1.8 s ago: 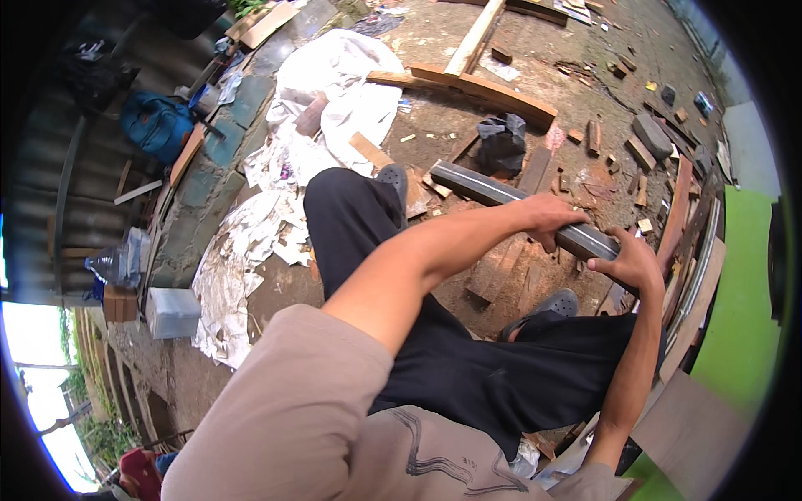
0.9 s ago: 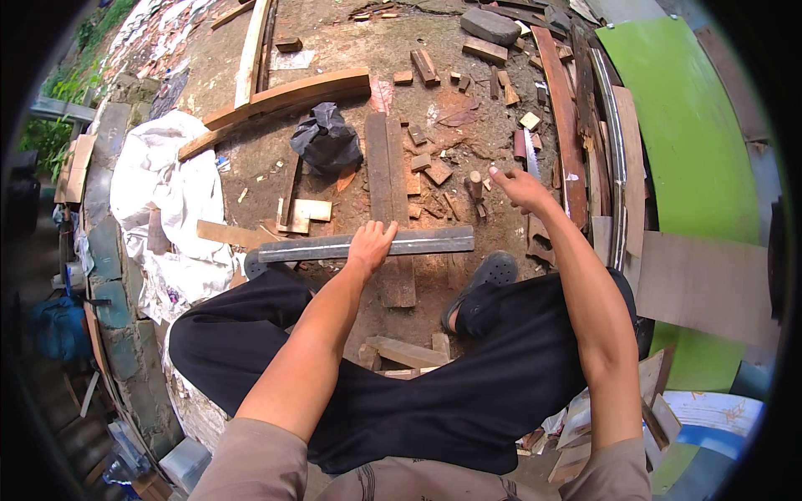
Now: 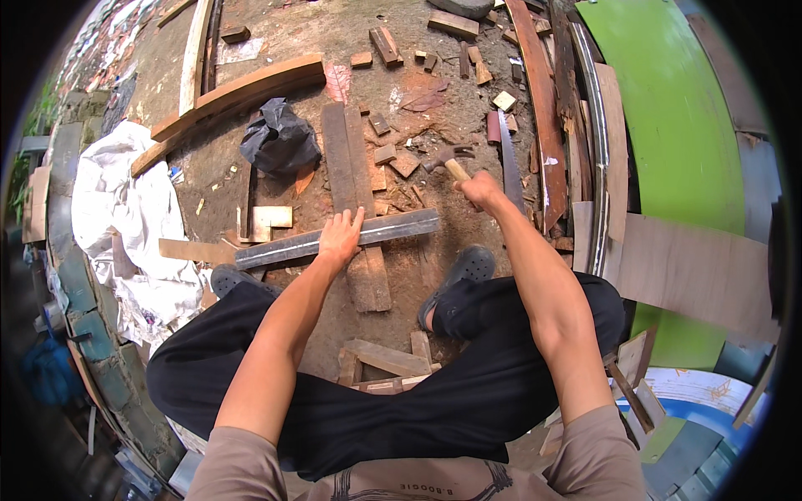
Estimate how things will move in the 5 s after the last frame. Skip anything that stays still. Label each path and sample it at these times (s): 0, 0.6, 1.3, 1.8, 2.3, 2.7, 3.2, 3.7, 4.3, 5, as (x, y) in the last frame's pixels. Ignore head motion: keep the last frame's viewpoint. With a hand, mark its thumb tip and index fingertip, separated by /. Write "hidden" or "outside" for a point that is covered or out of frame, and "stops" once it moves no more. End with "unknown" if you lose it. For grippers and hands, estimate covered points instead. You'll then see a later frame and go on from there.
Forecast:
dark wooden beam with white stripe: (338, 238) (346, 238) (354, 251) (354, 251) (354, 251) (355, 239) (357, 231) (378, 220) (364, 224) (372, 222)
claw hammer with wooden handle: (461, 174) (484, 140) stops
hand saw with wooden handle: (513, 175) (517, 185) (527, 202) (524, 211) (528, 307) (579, 347) (598, 343) (637, 375) (431, 313) (411, 347)
left hand: (354, 244)/(360, 209) (359, 277)/(351, 237) (362, 319)/(335, 297) (351, 318)/(333, 305) (373, 291)/(360, 271) (344, 247)/(341, 222) (336, 230)/(334, 213) (346, 224)/(351, 192) (390, 223)/(360, 197) (391, 203)/(377, 195)
right hand: (454, 183)/(462, 190) (503, 247)/(511, 234) (485, 237)/(496, 226) (480, 189)/(478, 194) (513, 222)/(504, 224) (561, 296)/(548, 289) (529, 287)/(530, 284) (532, 289)/(532, 292) (457, 327)/(453, 330) (420, 348)/(426, 348)

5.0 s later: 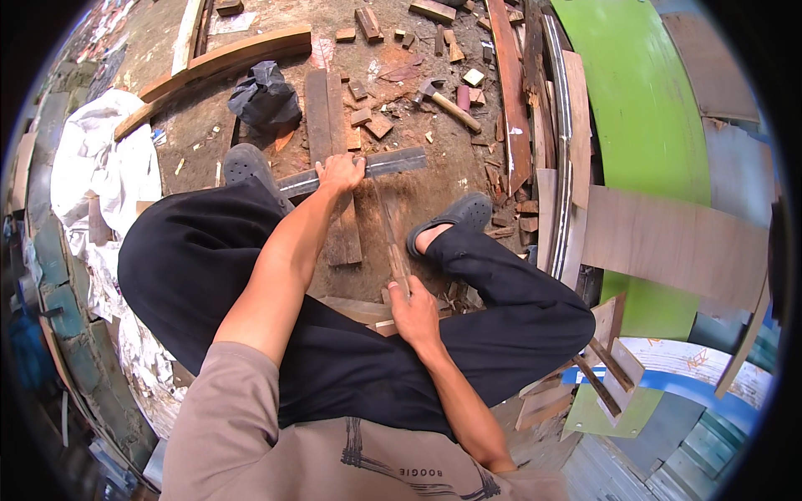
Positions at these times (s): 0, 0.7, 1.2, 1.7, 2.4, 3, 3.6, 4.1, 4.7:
hand saw with wooden handle: (391, 238) (385, 230) (386, 224) (391, 218) (395, 217) (389, 220) (386, 207) (389, 197) (399, 219)
right hand: (394, 283)/(399, 288) (378, 287)/(392, 285) (385, 285)/(397, 285) (391, 277)/(403, 281) (398, 271)/(414, 243) (393, 271)/(403, 238) (387, 258)/(398, 221) (390, 249)/(398, 217) (401, 271)/(410, 236)

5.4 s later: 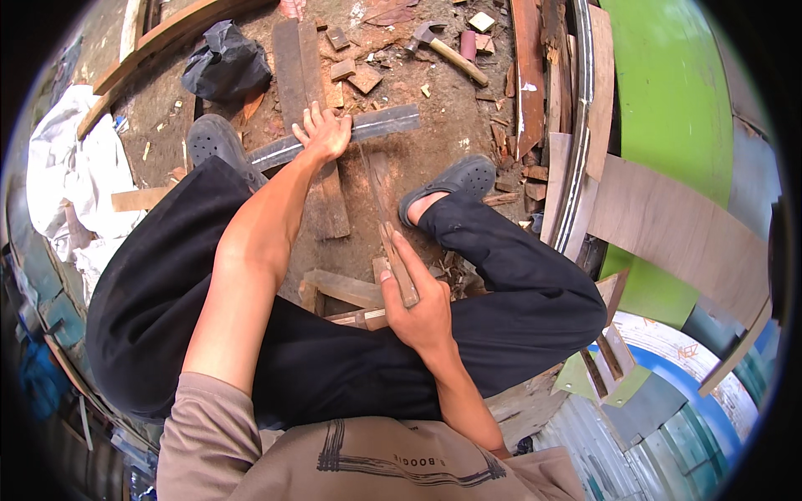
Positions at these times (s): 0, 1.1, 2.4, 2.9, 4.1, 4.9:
hand saw with wooden handle: (382, 215) (369, 204) (371, 207) (361, 157) (371, 181) (373, 209)
right hand: (387, 264)/(395, 220) (383, 259)/(387, 209) (381, 269)/(382, 219) (372, 226)/(378, 176) (376, 246)/(384, 194) (380, 273)/(388, 224)

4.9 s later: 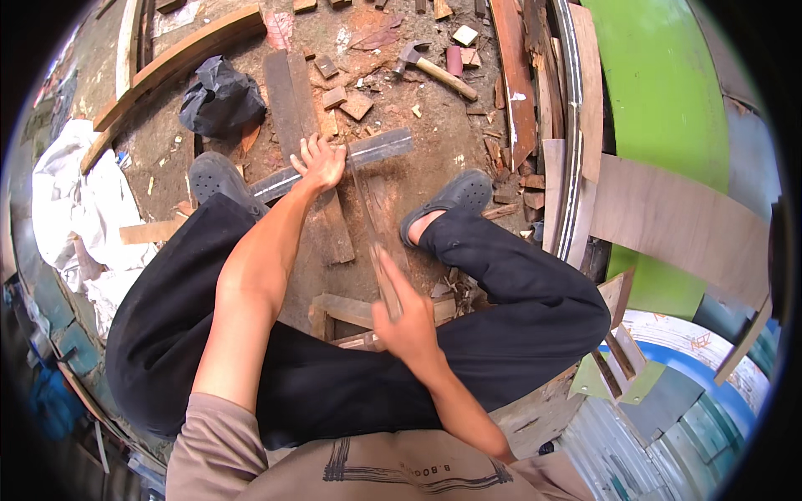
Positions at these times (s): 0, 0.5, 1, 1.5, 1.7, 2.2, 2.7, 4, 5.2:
hand saw with wooden handle: (372, 232) (375, 233) (371, 199) (360, 171) (380, 228) (365, 197) (374, 208) (468, 261) (391, 267)
right hand: (384, 293)/(388, 245) (386, 295)/(392, 247) (382, 257)/(384, 212) (372, 235)/(374, 189) (390, 283)/(394, 234) (378, 264)/(382, 219) (377, 273)/(384, 224) (471, 348)/(489, 309) (406, 340)/(420, 303)

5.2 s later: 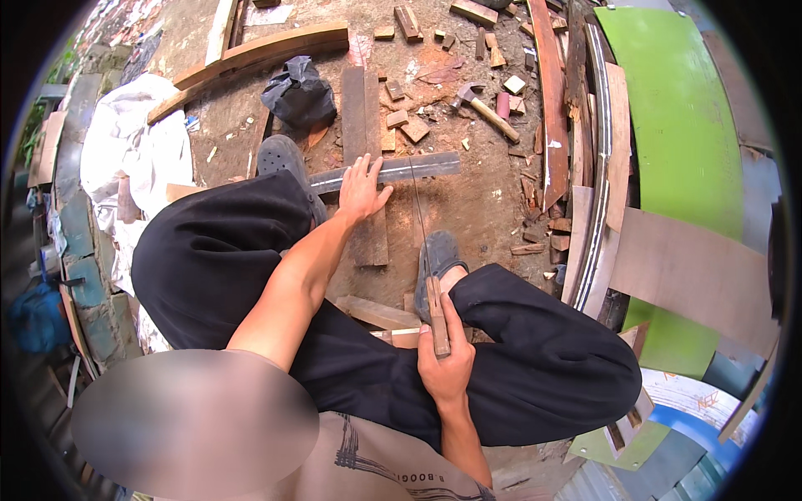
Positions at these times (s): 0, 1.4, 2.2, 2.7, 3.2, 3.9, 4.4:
hand saw with wooden handle: (426, 257) (417, 237) (411, 222) (409, 205) (394, 219) (413, 219) (415, 212)
left hand: (389, 188)/(377, 158) (383, 187)/(380, 155) (376, 175)/(379, 162) (367, 178)/(376, 158) (369, 182)/(379, 160) (390, 199)/(386, 160) (396, 201)/(383, 164)
right hand: (427, 329)/(446, 295) (421, 296)/(437, 259) (411, 276)/(426, 236) (410, 258)/(421, 216) (376, 283)/(391, 242) (404, 278)/(426, 278) (416, 267)/(436, 234)

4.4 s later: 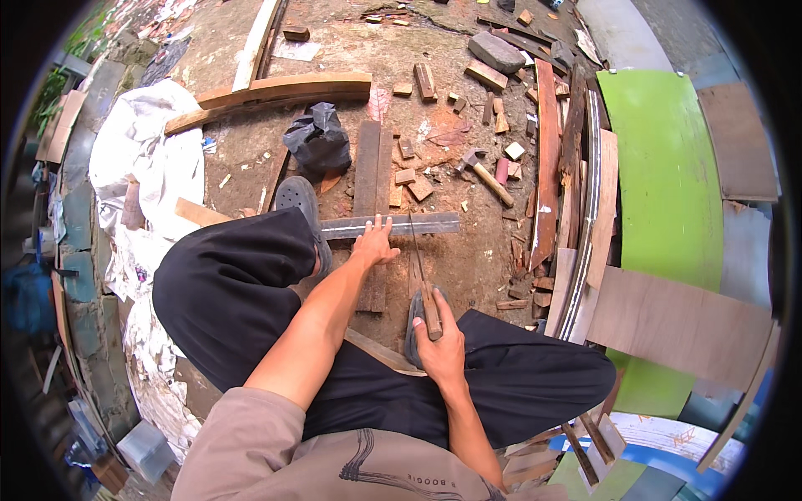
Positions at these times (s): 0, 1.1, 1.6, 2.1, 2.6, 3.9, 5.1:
hand saw with wooden handle: (421, 273) (414, 268) (417, 274) (416, 244) (414, 273) (405, 281) (412, 250)
right hand: (419, 321)/(437, 293) (414, 322)/(425, 285) (417, 323)/(428, 286) (415, 290)/(425, 256) (411, 326)/(422, 287) (399, 332)/(412, 294) (419, 290)/(428, 260)

